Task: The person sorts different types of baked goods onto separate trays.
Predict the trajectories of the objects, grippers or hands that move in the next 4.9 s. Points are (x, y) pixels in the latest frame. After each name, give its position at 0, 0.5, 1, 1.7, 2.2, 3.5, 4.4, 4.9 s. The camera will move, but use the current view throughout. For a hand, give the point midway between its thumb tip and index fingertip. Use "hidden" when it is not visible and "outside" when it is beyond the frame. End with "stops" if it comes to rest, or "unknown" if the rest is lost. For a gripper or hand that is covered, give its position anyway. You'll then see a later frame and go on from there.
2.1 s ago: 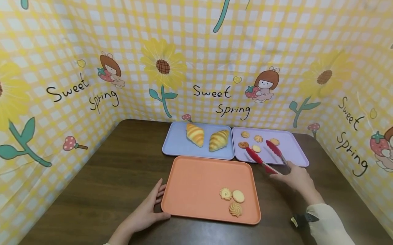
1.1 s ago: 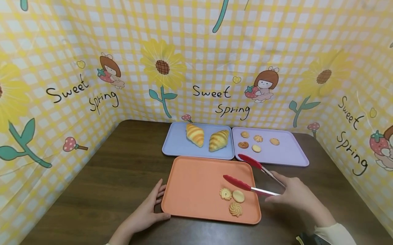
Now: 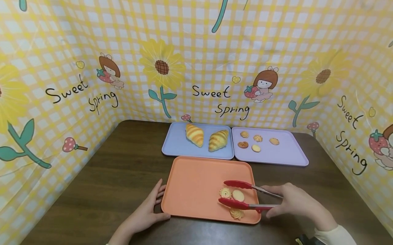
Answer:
red-tipped metal tongs: (253, 197) (252, 196) (251, 197) (249, 191) (250, 183) (269, 160) (287, 151) (294, 151)
pale flower-shaped cookie: (225, 193) (226, 191) (224, 193) (225, 184) (230, 174) (253, 147) (274, 140) (283, 139)
right hand: (255, 199) (254, 200) (253, 201) (252, 196) (255, 189) (272, 171) (287, 161) (294, 160)

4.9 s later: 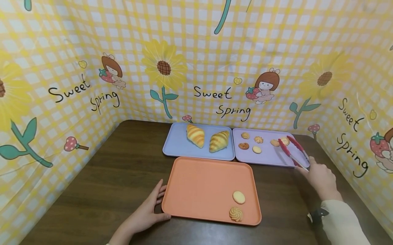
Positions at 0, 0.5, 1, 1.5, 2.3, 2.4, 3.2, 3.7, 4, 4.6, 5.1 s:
red-tipped metal tongs: (295, 152) (298, 154) (296, 155) (296, 155) (290, 152) (287, 152) (270, 160) (264, 170) (262, 178) (261, 194) (264, 200)
right hand: (295, 162) (297, 164) (295, 165) (295, 165) (289, 162) (288, 162) (272, 171) (267, 178) (266, 186) (264, 200) (268, 206)

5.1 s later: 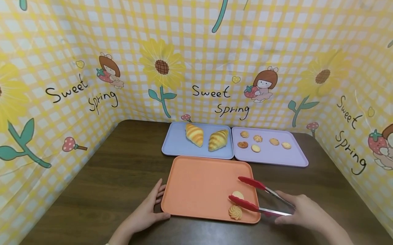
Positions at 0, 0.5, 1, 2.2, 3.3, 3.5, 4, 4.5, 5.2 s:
red-tipped metal tongs: (263, 199) (262, 201) (262, 202) (260, 190) (266, 173) (269, 170) (276, 160) (282, 156) (283, 158)
smooth round pale cookie: (238, 195) (238, 195) (238, 195) (236, 184) (245, 166) (248, 163) (259, 150) (269, 147) (271, 150)
right hand: (267, 204) (265, 207) (265, 209) (262, 196) (267, 178) (269, 176) (277, 167) (281, 163) (282, 165)

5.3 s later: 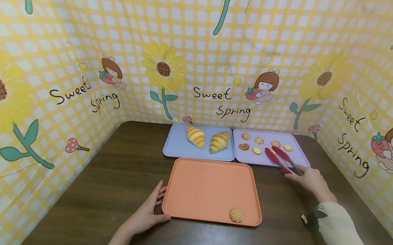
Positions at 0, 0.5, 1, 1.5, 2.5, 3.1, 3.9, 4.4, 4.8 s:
red-tipped metal tongs: (284, 161) (283, 161) (284, 161) (287, 161) (271, 170) (266, 193) (258, 196) (256, 204) (254, 206)
golden swirl cookie: (236, 215) (236, 215) (236, 215) (236, 215) (236, 215) (236, 215) (227, 208) stops
right hand: (283, 168) (282, 169) (283, 169) (287, 169) (275, 176) (270, 192) (261, 197) (259, 204) (258, 209)

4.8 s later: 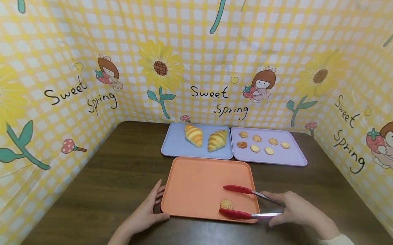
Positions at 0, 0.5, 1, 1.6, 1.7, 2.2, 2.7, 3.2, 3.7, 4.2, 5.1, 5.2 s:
red-tipped metal tongs: (253, 203) (253, 208) (252, 209) (253, 205) (254, 203) (256, 192) (262, 179) (271, 171) (279, 165) (287, 164) (298, 165) (298, 165)
golden swirl cookie: (226, 206) (226, 203) (228, 202) (229, 199) (230, 197) (233, 185) (242, 170) (252, 161) (262, 154) (272, 153) (285, 154) (285, 154)
right hand: (256, 206) (256, 213) (255, 215) (256, 212) (257, 210) (259, 198) (265, 186) (272, 179) (280, 174) (287, 172) (297, 171) (297, 172)

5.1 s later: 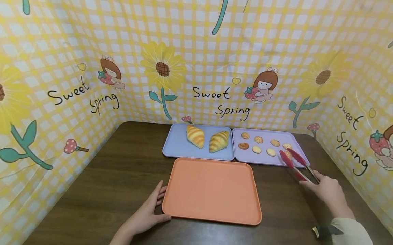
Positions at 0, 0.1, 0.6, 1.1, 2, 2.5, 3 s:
red-tipped metal tongs: (300, 166) (300, 166) (300, 166) (296, 165) (289, 180) (289, 194) (285, 196)
right hand: (299, 173) (299, 173) (299, 173) (297, 173) (289, 190) (292, 201) (286, 203)

